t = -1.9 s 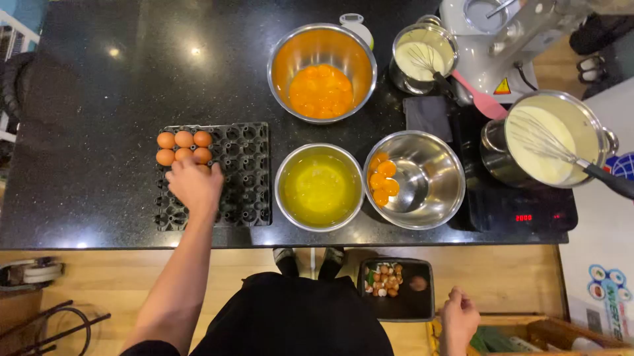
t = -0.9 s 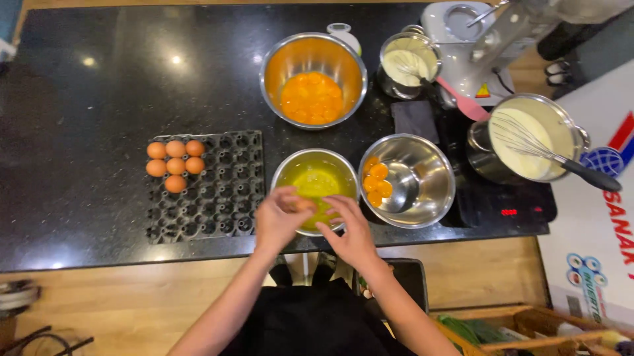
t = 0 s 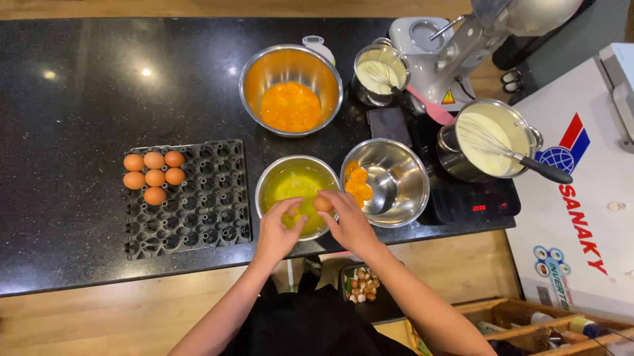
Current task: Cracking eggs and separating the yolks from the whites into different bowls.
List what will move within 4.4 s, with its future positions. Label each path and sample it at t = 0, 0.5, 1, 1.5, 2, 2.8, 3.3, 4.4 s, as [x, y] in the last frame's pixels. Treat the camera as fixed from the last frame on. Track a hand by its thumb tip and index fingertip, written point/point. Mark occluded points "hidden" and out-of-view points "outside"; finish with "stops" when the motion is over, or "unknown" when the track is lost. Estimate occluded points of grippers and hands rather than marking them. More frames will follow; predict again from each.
brown egg: [322, 203] [313, 197] [309, 198] [306, 197] [303, 198] [306, 187] [300, 185] [324, 185]
left hand: [305, 218]/[302, 199] [307, 210]/[303, 191] [309, 209]/[300, 191] [307, 206]/[299, 189] [296, 209]/[293, 189] [299, 197]/[293, 178] [298, 193]/[291, 174] [298, 185]/[309, 171]
right hand: [321, 211]/[318, 191] [315, 209]/[313, 187] [311, 207]/[310, 191] [306, 209]/[306, 192] [313, 206]/[315, 188] [319, 192]/[322, 170] [321, 189]/[324, 168] [330, 181]/[326, 169]

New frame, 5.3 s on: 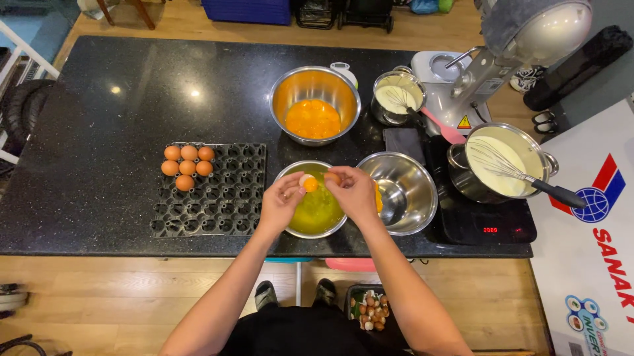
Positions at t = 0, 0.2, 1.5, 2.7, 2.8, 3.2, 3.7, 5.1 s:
brown egg: [310, 183] [307, 182] [374, 186] [388, 294] hidden hidden hidden hidden
brown egg: [204, 168] [204, 168] [204, 168] [196, 163] [195, 164] [254, 180] [326, 209] [311, 198]
left hand: [305, 190]/[302, 172] [302, 188]/[300, 171] [300, 201]/[304, 185] [197, 168]/[183, 161] [197, 168]/[185, 164] [258, 186]/[250, 179] [298, 211]/[290, 199] [309, 206]/[305, 192]
right hand: [328, 186]/[331, 171] [330, 186]/[328, 183] [371, 189]/[377, 181] [418, 302]/[414, 301] [413, 292]/[412, 288] [324, 228]/[332, 215] [326, 219]/[326, 202] [310, 208]/[313, 191]

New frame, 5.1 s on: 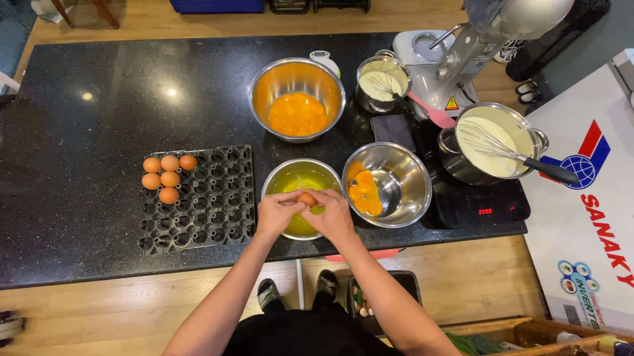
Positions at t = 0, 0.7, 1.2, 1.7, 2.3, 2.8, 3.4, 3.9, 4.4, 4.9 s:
brown egg: [307, 199] [312, 197] [311, 201] [307, 193] [298, 188] [314, 189] [322, 184] [305, 184] [297, 183] [297, 183]
left hand: [305, 207]/[300, 191] [308, 204]/[303, 190] [310, 209]/[303, 194] [298, 200]/[294, 186] [293, 194]/[287, 178] [306, 194]/[300, 177] [303, 185]/[301, 166] [298, 191]/[294, 173] [292, 189]/[288, 172] [289, 183]/[288, 175]
right hand: [307, 210]/[308, 191] [312, 207]/[311, 187] [311, 210]/[312, 191] [313, 201]/[314, 181] [329, 196]/[329, 176] [315, 201]/[325, 186] [319, 195]/[329, 181] [315, 194]/[315, 179] [322, 198]/[327, 180] [320, 197]/[328, 182]

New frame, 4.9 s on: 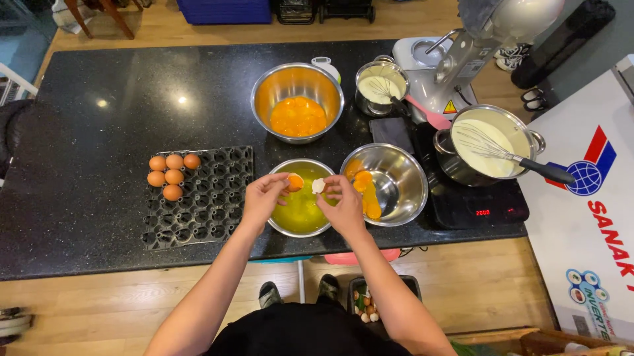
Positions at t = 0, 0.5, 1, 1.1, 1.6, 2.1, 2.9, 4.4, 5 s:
brown egg: [294, 182] [357, 177] [378, 194] [390, 207] hidden hidden hidden hidden hidden
brown egg: [172, 192] [172, 192] [172, 192] [172, 192] [168, 186] [303, 210] [303, 201] [297, 191] [291, 189]
left hand: [288, 183]/[287, 175] [361, 183]/[360, 171] [370, 194]/[370, 182] [358, 195]/[357, 175] [175, 191]/[157, 187] [313, 219]/[305, 210] [300, 211]/[301, 193] [291, 199]/[287, 186] [287, 197]/[281, 181]
right hand: [318, 198]/[326, 183] [394, 198]/[412, 188] [367, 208]/[382, 184] [375, 217]/[394, 195] [393, 266]/[406, 245] [303, 223]/[302, 200] [309, 203]/[314, 196] [313, 195]/[315, 178] [312, 197]/[315, 183]

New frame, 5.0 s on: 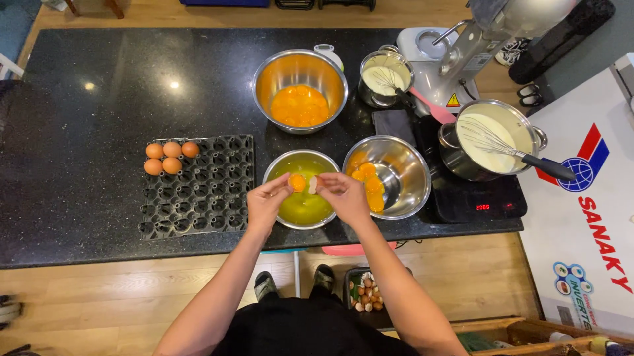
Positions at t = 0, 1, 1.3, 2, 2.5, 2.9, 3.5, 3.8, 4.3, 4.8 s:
brown egg: [298, 183] [324, 185] [323, 182] [294, 176] [306, 177] [311, 180] [321, 177] [318, 182] [313, 181] [302, 197]
left hand: [292, 190]/[285, 175] [300, 173]/[305, 160] [300, 181]/[297, 165] [290, 183]/[283, 168] [301, 185]/[293, 169] [303, 187]/[295, 171] [295, 186]/[287, 171] [297, 187]/[289, 172] [298, 189]/[290, 175] [284, 192]/[276, 178]
right hand: [317, 191]/[321, 177] [324, 188]/[326, 179] [321, 186]/[325, 176] [321, 189]/[325, 177] [318, 184]/[319, 172] [318, 185]/[319, 172] [327, 182]/[324, 169] [322, 185]/[320, 171] [318, 183]/[317, 169] [309, 198]/[303, 185]

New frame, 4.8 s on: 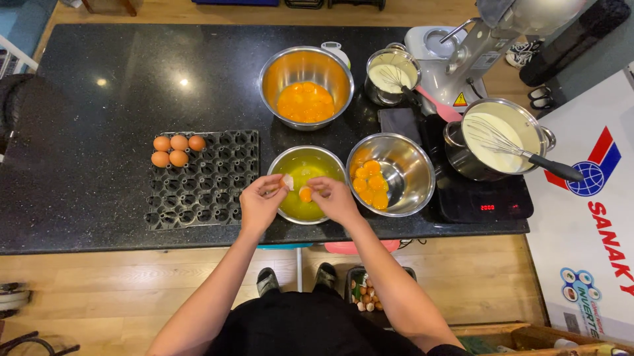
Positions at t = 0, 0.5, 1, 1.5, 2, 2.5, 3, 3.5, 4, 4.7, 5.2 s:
brown egg: [306, 194] [286, 209] [290, 196] [349, 171] [318, 173] [311, 177] [362, 166] [382, 177] [420, 234] hidden hidden
brown egg: [178, 158] [178, 158] [178, 158] [178, 158] [178, 158] [178, 158] [178, 158] [178, 158] [178, 158] [174, 151] [318, 191]
left hand: [289, 189]/[281, 175] [275, 194]/[267, 180] [272, 192]/[263, 179] [293, 190]/[285, 175] [299, 188]/[289, 174] [305, 189]/[295, 176] [299, 187]/[288, 176] [353, 178]/[344, 165] [339, 183]/[333, 164] [182, 153]/[166, 144] [315, 197]/[297, 175]
right hand: [313, 196]/[308, 183] [294, 209]/[286, 201] [300, 194]/[291, 182] [359, 174]/[355, 160] [327, 173]/[322, 161] [320, 178]/[315, 166] [373, 165]/[369, 158] [386, 180]/[386, 172] [429, 236]/[423, 226] [340, 194]/[339, 187] [315, 197]/[313, 179]

